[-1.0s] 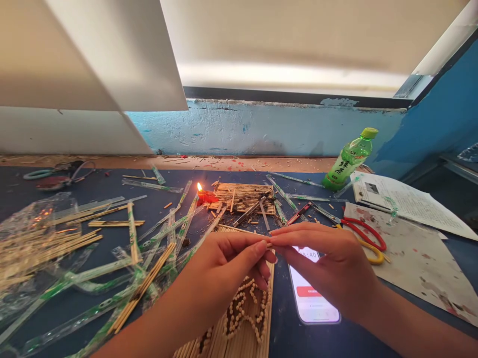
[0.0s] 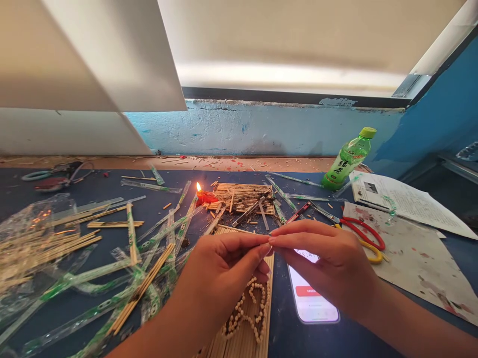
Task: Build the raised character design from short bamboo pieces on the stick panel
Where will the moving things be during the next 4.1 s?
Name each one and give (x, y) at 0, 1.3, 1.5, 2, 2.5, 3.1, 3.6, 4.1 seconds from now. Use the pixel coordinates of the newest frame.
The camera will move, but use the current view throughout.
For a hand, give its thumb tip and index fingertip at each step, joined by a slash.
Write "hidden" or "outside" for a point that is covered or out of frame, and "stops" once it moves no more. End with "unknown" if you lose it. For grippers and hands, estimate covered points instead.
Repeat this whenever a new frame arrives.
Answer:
thin bamboo stick: (272, 246) (290, 201) (300, 213) (299, 212) (295, 213) (300, 219) (298, 218) (297, 216)
red and yellow handled scissors: (351, 230) (307, 282) (297, 294) (281, 281) (282, 286) (279, 285) (284, 290) (276, 287)
left hand: (275, 247)/(281, 244) (244, 225)/(247, 218) (254, 234)/(256, 226) (258, 240)/(261, 233) (258, 233)/(256, 231) (262, 240)/(264, 237) (252, 246)/(266, 240) (262, 242)/(266, 236)

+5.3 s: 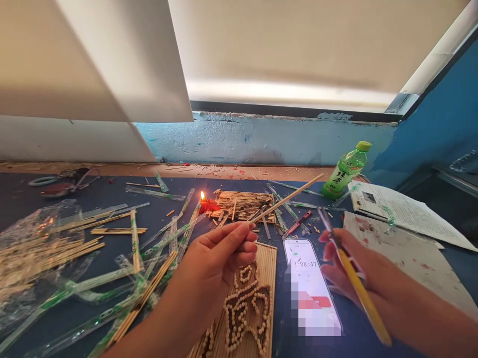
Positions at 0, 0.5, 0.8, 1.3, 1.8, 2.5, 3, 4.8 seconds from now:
thin bamboo stick: (287, 199) (300, 227) (277, 239) (271, 246) (265, 252) (265, 251) (269, 251) (291, 230)
red and yellow handled scissors: (349, 268) (363, 246) (363, 246) (363, 246) (363, 246) (363, 246) (363, 246) hidden
left hand: (259, 232)/(253, 230) (268, 237)/(265, 239) (267, 249)/(270, 245) (246, 230)/(251, 238) (267, 236)/(266, 279) (267, 236)/(262, 278) (270, 251)/(259, 286) (264, 250)/(272, 266)
right hand: (327, 266)/(321, 249) (353, 240)/(359, 219) (312, 239)/(285, 234) (291, 232)/(274, 220) (283, 247)/(273, 252) (273, 253)/(266, 253) (280, 250)/(271, 256) unknown

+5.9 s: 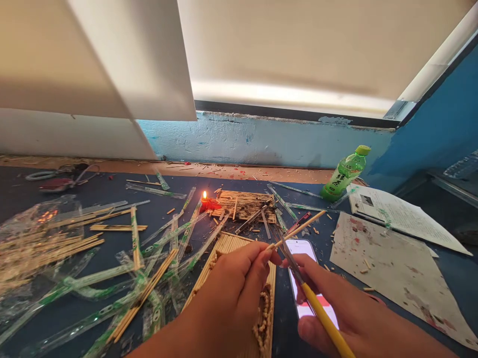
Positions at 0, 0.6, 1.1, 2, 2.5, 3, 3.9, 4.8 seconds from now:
red and yellow handled scissors: (310, 295) (305, 296) (305, 294) (304, 296) (304, 296) (303, 295) (302, 297) (361, 250)
left hand: (275, 255)/(278, 277) (274, 258)/(275, 283) (275, 247)/(281, 273) (275, 257)/(268, 291) (275, 261)/(271, 289) (281, 255)/(276, 284) (280, 254)/(272, 288) (278, 243)/(277, 256)
right hand: (293, 326)/(278, 271) (288, 299)/(282, 292) (284, 303)/(291, 302) (289, 320)/(285, 298) (289, 300)/(284, 295) (290, 306)/(277, 287) (292, 299)/(274, 284) (362, 240)/(355, 229)

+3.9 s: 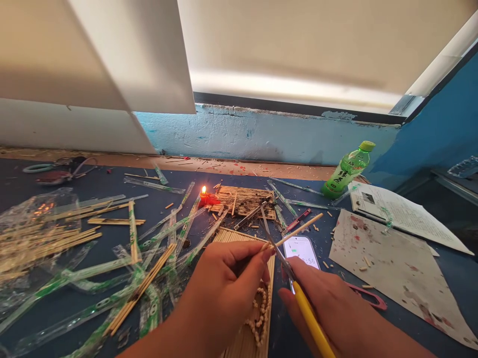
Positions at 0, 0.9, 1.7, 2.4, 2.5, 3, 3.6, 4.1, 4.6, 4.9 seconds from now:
thin bamboo stick: (297, 231) (293, 224) (261, 236) (272, 262) (273, 260) (287, 233) (286, 230) (285, 230) (283, 226) (292, 238)
red and yellow handled scissors: (301, 296) (361, 248) (366, 245) (366, 245) (366, 245) (360, 249) (356, 251) (360, 249) (353, 285) (312, 298)
left hand: (278, 251)/(269, 285) (277, 240)/(276, 253) (255, 245)/(253, 265) (278, 245)/(285, 283) (278, 248)/(284, 282) (277, 250)/(272, 278) (275, 246)/(269, 275) (276, 248)/(268, 275) (267, 247)/(261, 275) (278, 258)/(267, 290)
right hand: (290, 297)/(272, 281) (362, 238)/(356, 227) (281, 239)/(267, 236) (286, 253)/(277, 262) (288, 252)/(280, 262) (310, 244)/(302, 221) (362, 253)/(356, 244) (374, 260)/(373, 258) (352, 314)/(333, 264) (306, 349)/(305, 312)

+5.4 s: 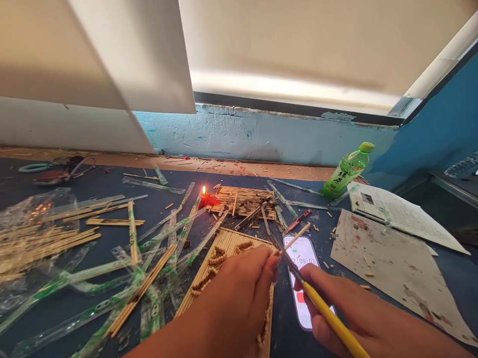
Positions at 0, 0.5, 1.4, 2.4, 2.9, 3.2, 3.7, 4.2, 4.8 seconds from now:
thin bamboo stick: (294, 239) (292, 240) (295, 241) (291, 239) (293, 238) (292, 231) (296, 240) (283, 246) (292, 241)
red and yellow handled scissors: (313, 295) (311, 298) (310, 298) (306, 298) (311, 299) (339, 277) (382, 244) stops
left hand: (280, 257)/(270, 289) (278, 261)/(269, 293) (287, 256)/(275, 289) (269, 260)/(273, 281) (272, 261)/(276, 282) (286, 252)/(277, 276) (286, 255)/(285, 274) (283, 250)/(275, 280) (274, 242)/(285, 263)
right hand: (304, 319)/(304, 312) (305, 313)/(309, 322) (297, 308)/(304, 311) (302, 307)/(293, 292) (302, 305)/(296, 298) unknown

